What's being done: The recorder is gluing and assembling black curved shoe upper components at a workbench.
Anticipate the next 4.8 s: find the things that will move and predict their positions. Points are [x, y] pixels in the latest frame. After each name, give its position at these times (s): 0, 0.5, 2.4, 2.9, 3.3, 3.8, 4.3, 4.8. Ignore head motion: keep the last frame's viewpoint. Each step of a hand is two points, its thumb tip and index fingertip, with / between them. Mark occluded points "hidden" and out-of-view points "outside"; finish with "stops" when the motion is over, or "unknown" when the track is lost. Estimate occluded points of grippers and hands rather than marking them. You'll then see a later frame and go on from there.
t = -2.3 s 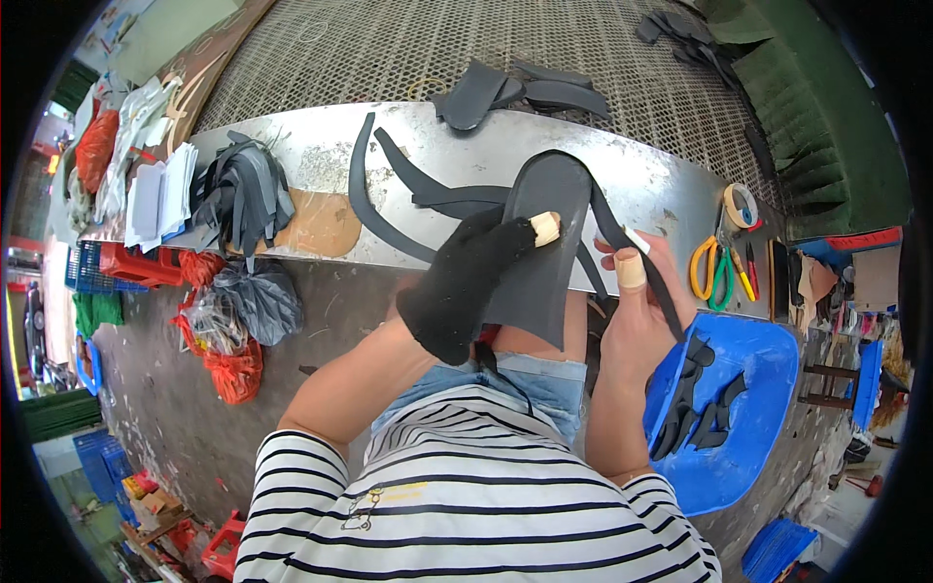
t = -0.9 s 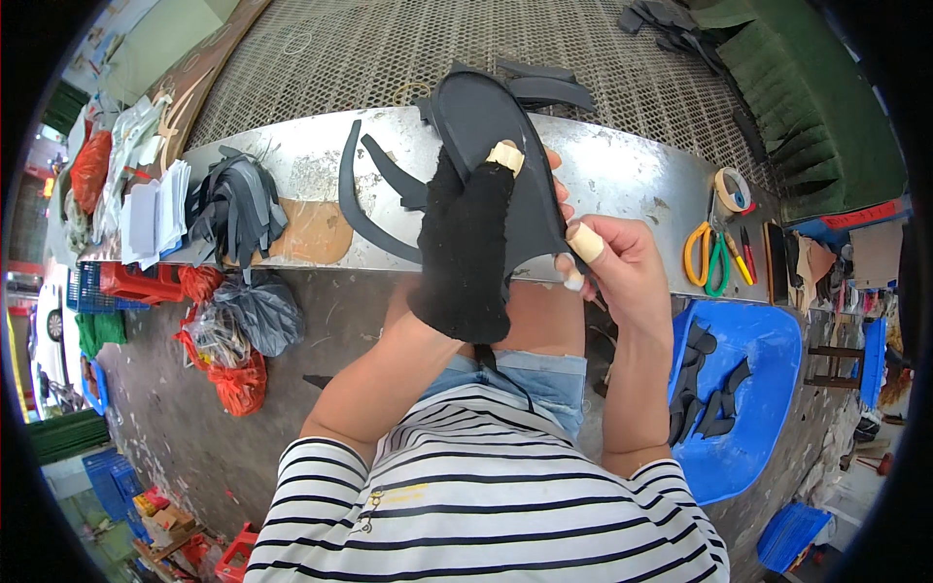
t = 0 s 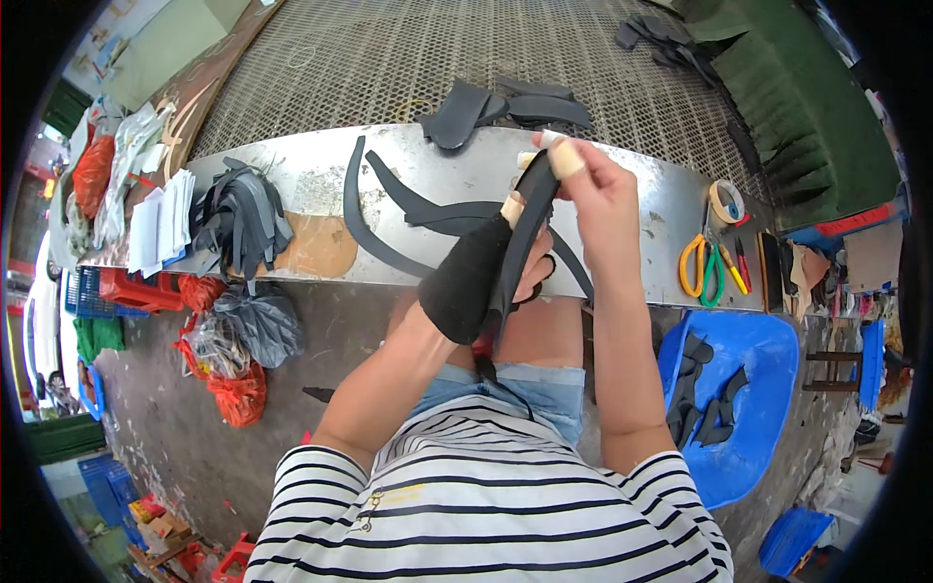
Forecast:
black rounded sole piece: [522, 233] [505, 188] [532, 270] [519, 239] [507, 226] [524, 265] [525, 237] [750, 349]
black curved strip: [536, 175] [520, 129] [564, 230] [544, 176] [513, 167] [549, 191] [545, 163] hidden
left hand: [513, 200]/[539, 236] [493, 179]/[500, 178] [532, 247]/[527, 230] [497, 178]/[512, 194] [476, 146]/[533, 156] [523, 195]/[531, 207] [502, 174]/[517, 180] [505, 203]/[516, 201]
right hand: [553, 152]/[538, 139] [523, 228]/[543, 249] [568, 211]/[572, 235] [538, 204]/[544, 217] [526, 284]/[524, 305] [550, 198]/[543, 214] [549, 287]/[548, 292] [769, 352]/[782, 349]

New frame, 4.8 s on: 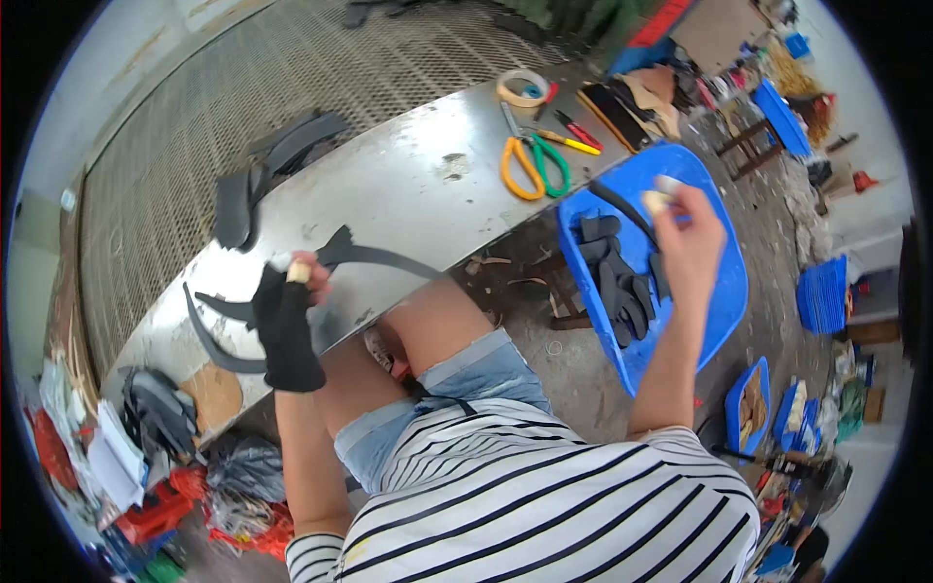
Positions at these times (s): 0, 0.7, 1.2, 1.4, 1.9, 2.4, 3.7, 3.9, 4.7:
black rounded sole piece: [235, 208] [229, 212] [226, 270] [201, 339] [242, 290] [312, 319] [289, 301] [301, 300] [247, 296]
black curved strip: [382, 257] [382, 257] [382, 257] [382, 257] [382, 230] [362, 258] [359, 284] [345, 285] [316, 277]
left hand: [294, 268]/[305, 255] [260, 317]/[267, 309] [194, 256]/[209, 231] [179, 328]/[190, 297] [280, 308]/[301, 271] [345, 339]/[359, 309] [292, 283]/[306, 266] [306, 294]/[328, 284] [264, 285]/[276, 272]
right hand: [649, 200]/[662, 187] [233, 235]/[240, 176] [262, 286]/[226, 247] [376, 231]/[379, 206] [368, 245]/[347, 223] [386, 242]/[368, 219] [325, 245]/[321, 237] [308, 246]/[304, 231] [325, 284]/[319, 271]

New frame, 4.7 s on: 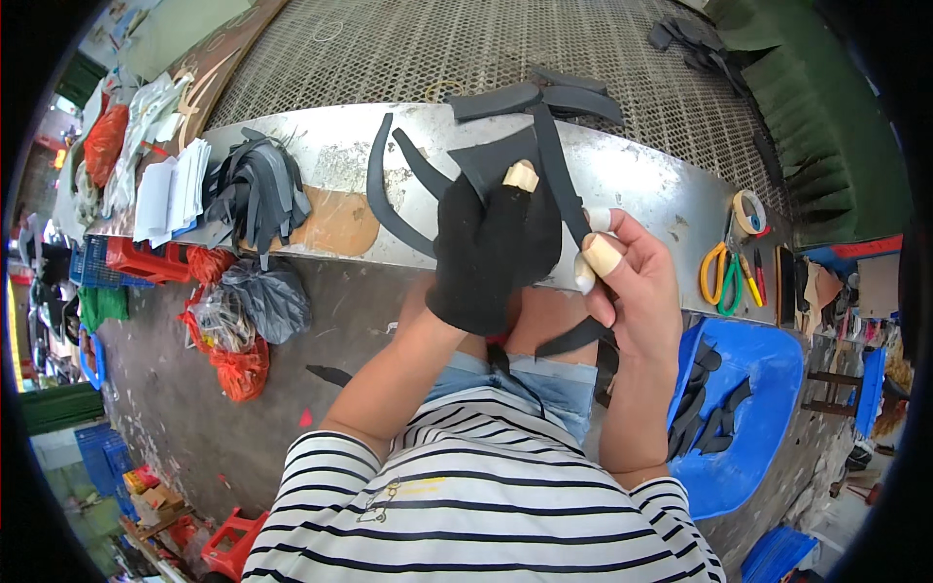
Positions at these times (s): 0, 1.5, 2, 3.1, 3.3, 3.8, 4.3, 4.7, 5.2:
black rounded sole piece: [513, 182] [535, 192] [550, 225] [572, 273] [561, 226] [585, 294] [556, 265] [580, 277] [557, 276]
black curved strip: [576, 222] [569, 178] [584, 237] [584, 244] [578, 195] [592, 231] [629, 234] [654, 239] [614, 207]
left hand: [534, 189]/[552, 188] [550, 218]/[545, 200] [550, 213]/[564, 208] [518, 296]/[530, 240] [526, 273]/[515, 217] [535, 319]/[539, 254] [521, 309]/[507, 253] [563, 336]/[555, 284] [562, 243]/[571, 282]
right hand: [593, 237]/[585, 221] [588, 217]/[599, 208] [590, 197]/[591, 193] [630, 231]/[621, 220] [701, 198]/[690, 194] [632, 208]/[593, 207] [657, 241]/[650, 227] [642, 239]/[653, 220] [633, 228]/[634, 214]

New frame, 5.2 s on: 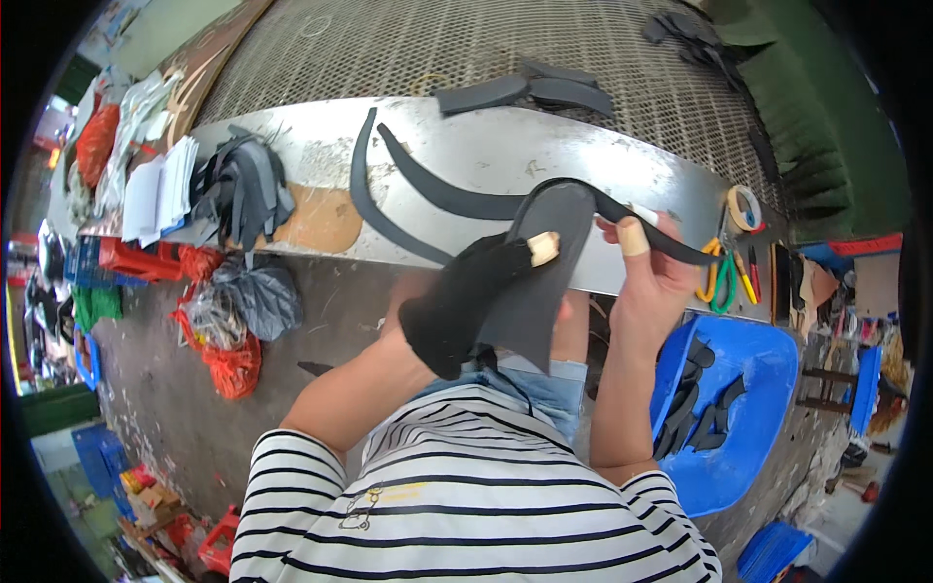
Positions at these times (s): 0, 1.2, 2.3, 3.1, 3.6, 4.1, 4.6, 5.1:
black rounded sole piece: [539, 274] [507, 207] [527, 211] [507, 175] [539, 241] [538, 235] [538, 252] [545, 238]
black curved strip: [601, 201] [501, 123] [554, 147] [522, 110] [581, 189] [573, 182] [571, 193] [539, 160]
left hand: [544, 240]/[554, 281] [481, 164]/[522, 153] [509, 160]/[543, 203] [503, 163]/[520, 171] [536, 234]/[539, 227] [525, 227]/[531, 216] [549, 176]/[545, 181] [490, 122]/[551, 151]
right hand: [620, 224]/[621, 209] [575, 277]/[570, 258] [570, 258]/[616, 152] [523, 228]/[545, 238] [583, 176]/[582, 195] [558, 211]/[565, 231] [554, 224]/[577, 240] [544, 276]/[528, 291]

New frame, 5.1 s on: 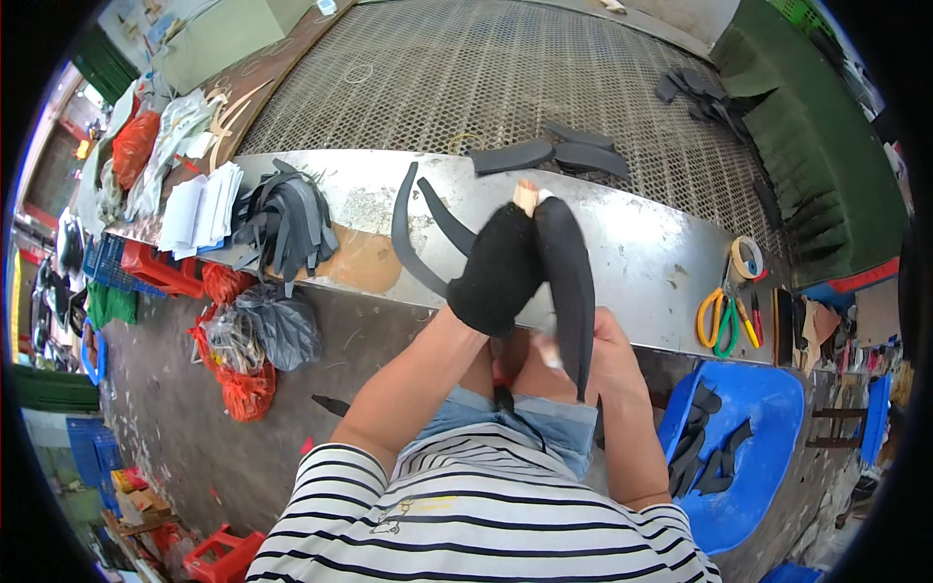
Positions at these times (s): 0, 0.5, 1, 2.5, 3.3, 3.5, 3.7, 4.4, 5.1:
black rounded sole piece: [567, 284] [553, 291] [535, 270] hidden hidden hidden hidden hidden hidden
black curved strip: [564, 219] [579, 221] [556, 197] hidden hidden hidden hidden hidden hidden
black rounded sole piece: [512, 156] [512, 156] [512, 156] [512, 156] [558, 149] [563, 124] [536, 95] [524, 161] [527, 148]
black rounded sole piece: [590, 157] [590, 157] [590, 157] [589, 153] [647, 191] [656, 199] [637, 200] [689, 220] [652, 221]
black rounded sole piece: [580, 137] [580, 137] [580, 137] [580, 137] [621, 160] [615, 166] [592, 160] [619, 184] [619, 184]
left hand: [527, 186]/[575, 211] [554, 212]/[563, 215] [524, 182]/[541, 196] [496, 267]/[503, 263] [567, 157]/[567, 161] [552, 132]/[562, 140] [534, 106]/[546, 115] [535, 140]/[503, 108] [601, 284]/[637, 207]
right hand: [564, 317]/[550, 330] [576, 253]/[578, 270] [590, 306]/[584, 305] [605, 187]/[611, 170] [665, 225]/[672, 217] [657, 227]/[663, 217] [634, 225]/[638, 215] [694, 227]/[696, 236] [666, 235]/[669, 232]

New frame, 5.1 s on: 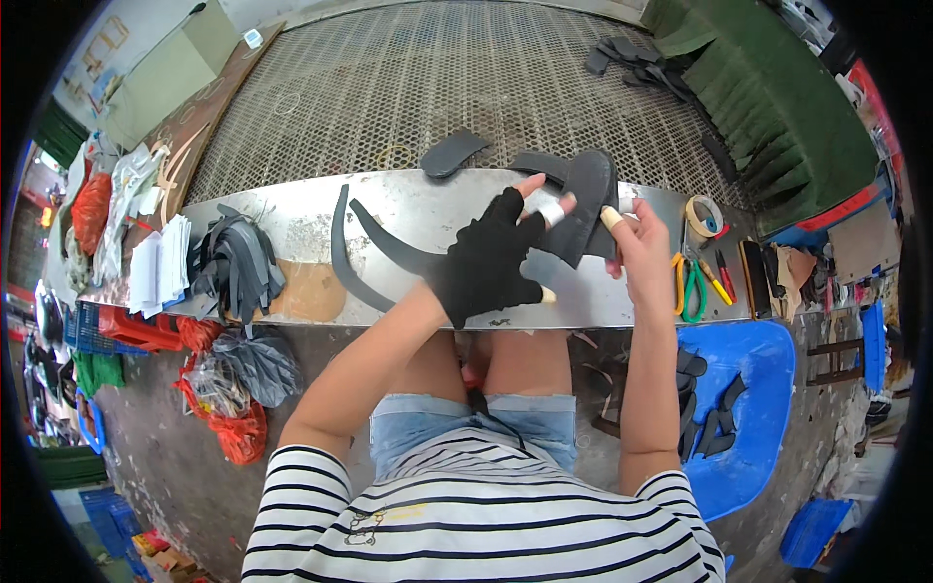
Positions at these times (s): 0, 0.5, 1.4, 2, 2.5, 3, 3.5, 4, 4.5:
black curved strip: [345, 274] [345, 274] [345, 274] [345, 274] [363, 295] [525, 326] [573, 313] [586, 286] [529, 352]
black rounded sole piece: [582, 204] [637, 218] [646, 253] [615, 235] stops
black rounded sole piece: hidden [570, 192] [399, 187] [491, 191] [499, 179] [499, 179] [512, 180] [520, 191] [486, 262]
left hand: [540, 278]/[563, 193] [341, 129]/[360, 121] [367, 202]/[371, 193] [391, 179]/[383, 145] [356, 300]/[344, 271] [515, 356]/[510, 357] [485, 218]/[485, 183] [491, 196]/[515, 182] [478, 244]/[480, 227]
right hand: [604, 214]/[608, 210] [649, 235]/[661, 225] [670, 266]/[680, 254] [503, 210]/[514, 192] [433, 329]/[431, 313] [583, 265]/[586, 249] [582, 271]/[582, 258] [592, 242]/[581, 240] [515, 314]/[511, 303]

